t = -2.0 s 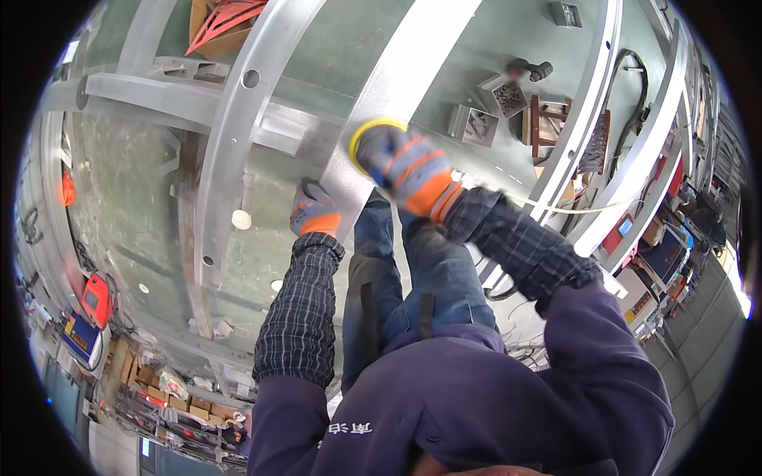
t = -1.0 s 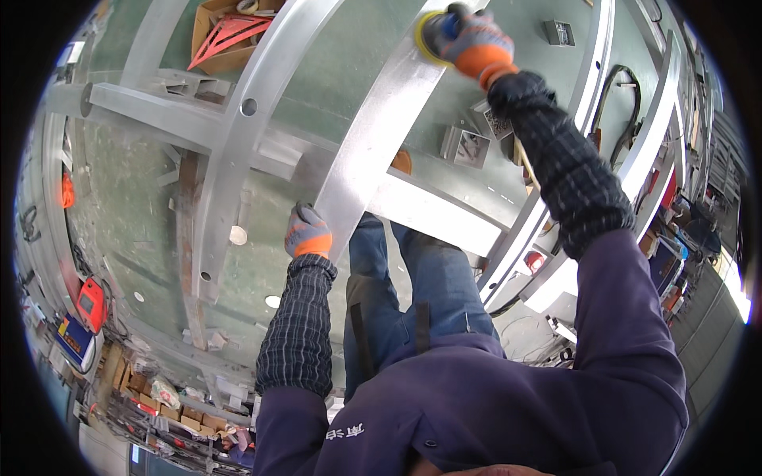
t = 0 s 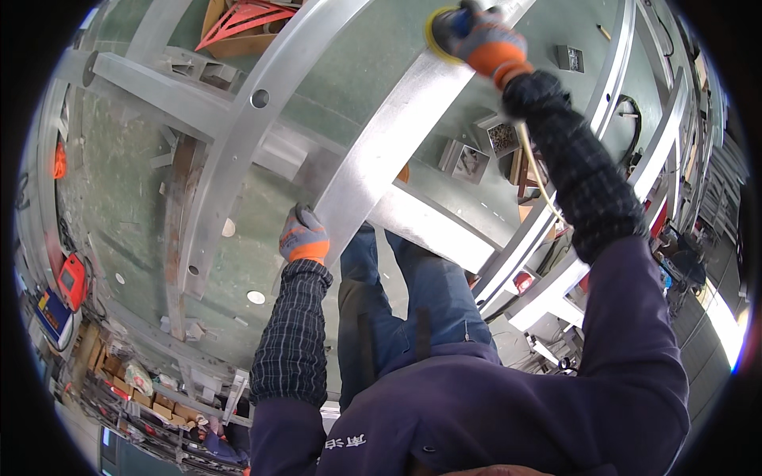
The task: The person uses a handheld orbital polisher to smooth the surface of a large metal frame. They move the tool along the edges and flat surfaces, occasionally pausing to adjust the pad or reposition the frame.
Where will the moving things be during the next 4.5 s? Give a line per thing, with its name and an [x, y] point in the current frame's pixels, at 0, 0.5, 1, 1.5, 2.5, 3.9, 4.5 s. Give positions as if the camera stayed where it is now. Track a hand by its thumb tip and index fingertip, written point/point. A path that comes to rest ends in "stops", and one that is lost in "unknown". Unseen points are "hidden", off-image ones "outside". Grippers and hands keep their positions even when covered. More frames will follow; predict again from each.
blue orbital polisher with yellow pad: [452, 32] [471, 8] [410, 93] [425, 88] [439, 68] outside outside
left hand: [300, 210]/[297, 211] [301, 212]/[299, 213] [295, 217]/[298, 220] [295, 215]/[298, 218] [340, 160]/[326, 149] [393, 70]/[382, 80] [390, 67]/[382, 80]
right hand: [440, 40]/[449, 8] [469, 2]/outside [422, 112]/[413, 85] [440, 109]/[440, 82] [443, 83]/[435, 57] outside outside

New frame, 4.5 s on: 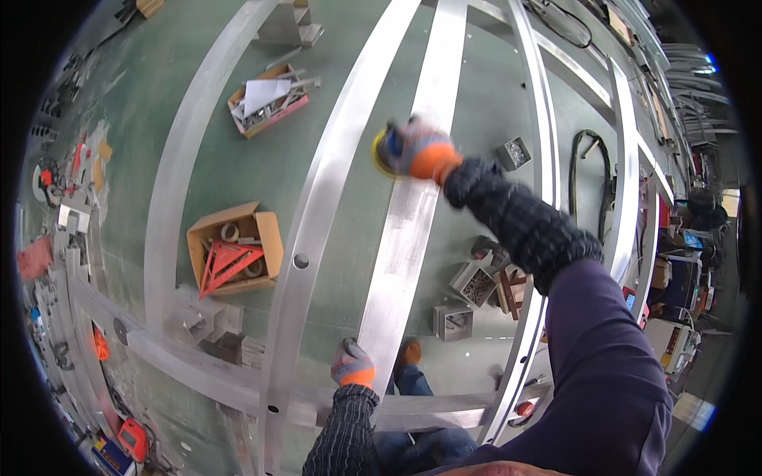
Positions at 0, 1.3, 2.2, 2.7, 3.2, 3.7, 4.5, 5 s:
blue orbital polisher with yellow pad: [392, 150] [426, 108] [431, 111] [434, 111] [425, 119] [423, 147] [438, 142] [434, 155]
right hand: [393, 158]/[394, 129] [421, 103]/[431, 85] [425, 104]/[435, 83] [435, 105]/[443, 86] [427, 110]/[435, 98] [424, 145]/[429, 117] [435, 139]/[445, 122] [433, 150]/[443, 133]

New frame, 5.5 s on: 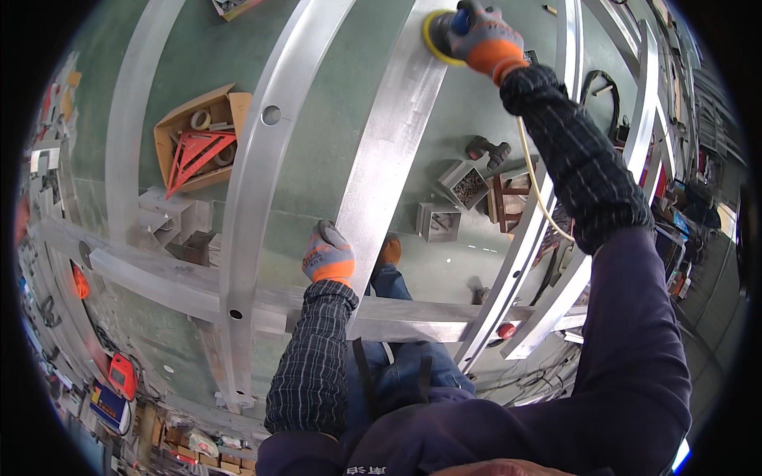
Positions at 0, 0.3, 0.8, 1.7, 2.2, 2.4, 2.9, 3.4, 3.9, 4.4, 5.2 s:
blue orbital polisher with yellow pad: [449, 35] [464, 32] [442, 22] [431, 32] [427, 64] [401, 92] [390, 57] [391, 40] [366, 65] [389, 55] [414, 72]
right hand: [446, 33]/[453, 5] [457, 29]/[466, 6] [443, 18]/[452, 0] [434, 27]/[441, 4] [435, 64]/[438, 35] [413, 93]/[412, 58] [402, 47]/[407, 23] [393, 36]/[397, 11] [372, 59]/[373, 30] [391, 48]/[397, 24] [418, 73]/[413, 43]

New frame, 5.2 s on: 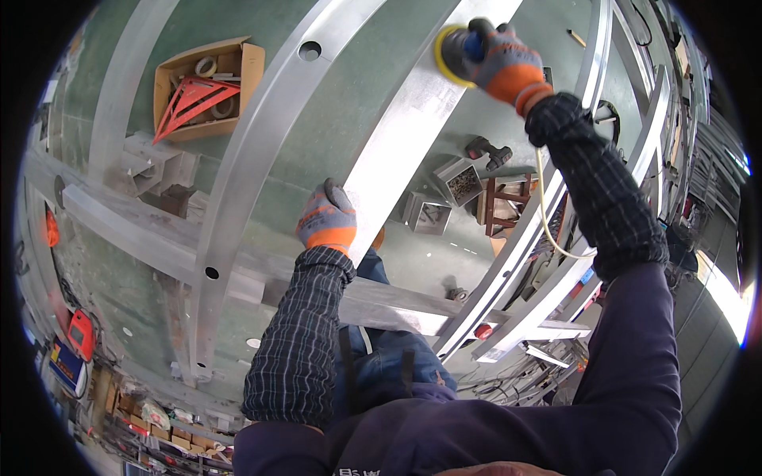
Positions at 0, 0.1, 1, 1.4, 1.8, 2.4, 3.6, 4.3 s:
blue orbital polisher with yellow pad: [461, 54] [465, 46] [450, 58] [451, 60] [461, 49] [434, 79] [424, 93] [418, 100]
right hand: [465, 56]/[466, 28] [467, 49]/[469, 23] [461, 59]/[464, 29] [461, 65]/[465, 33] [468, 49]/[474, 21] [448, 88]/[449, 52] [438, 101]/[436, 63] [431, 113]/[430, 76]

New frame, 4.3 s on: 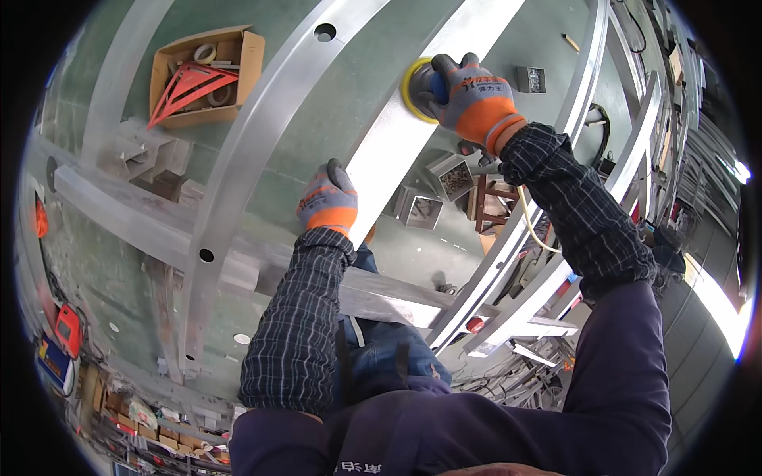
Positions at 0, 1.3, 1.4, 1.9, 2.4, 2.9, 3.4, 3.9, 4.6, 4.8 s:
blue orbital polisher with yellow pad: [427, 88] [428, 89] [422, 96] [400, 117] [411, 115] [420, 123] [418, 109] [423, 111] [423, 110] [416, 128]
left hand: [337, 163]/[331, 171] [338, 159]/[332, 167] [338, 158]/[332, 166] [373, 157]/[344, 137] [418, 124]/[399, 107] [426, 130]/[409, 113] [428, 115]/[408, 97] [433, 120]/[420, 107] [432, 121]/[414, 101] [423, 140]/[406, 119]
right hand: [440, 101]/[440, 66] [433, 98]/[440, 63] [430, 106]/[435, 68] [410, 136]/[410, 93] [449, 129]/[452, 106] [436, 134]/[434, 108] [435, 120]/[436, 99] [439, 122]/[442, 110] [436, 118]/[438, 109] [430, 141]/[437, 123]

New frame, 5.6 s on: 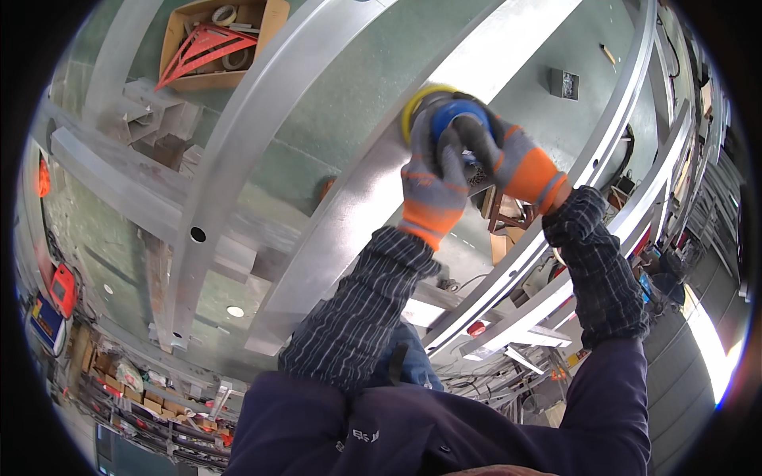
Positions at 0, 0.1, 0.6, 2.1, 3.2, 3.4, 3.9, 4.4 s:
blue orbital polisher with yellow pad: [445, 119] [453, 107] [477, 83] [496, 66] [488, 73] [490, 66] [471, 80] [468, 87]
left hand: [452, 135]/[435, 110] [464, 122]/[446, 96] [493, 86]/[469, 64] [513, 69]/[492, 47] [511, 85]/[479, 59] [509, 74]/[481, 53] [484, 91]/[464, 70] [481, 99]/[464, 78]
right hand: [460, 137]/[466, 117] [466, 126]/[466, 107] [485, 108]/[484, 79] [521, 92]/[507, 57] [514, 79]/[508, 69] [514, 71]/[507, 68] [492, 95]/[493, 74] [489, 101]/[491, 80]

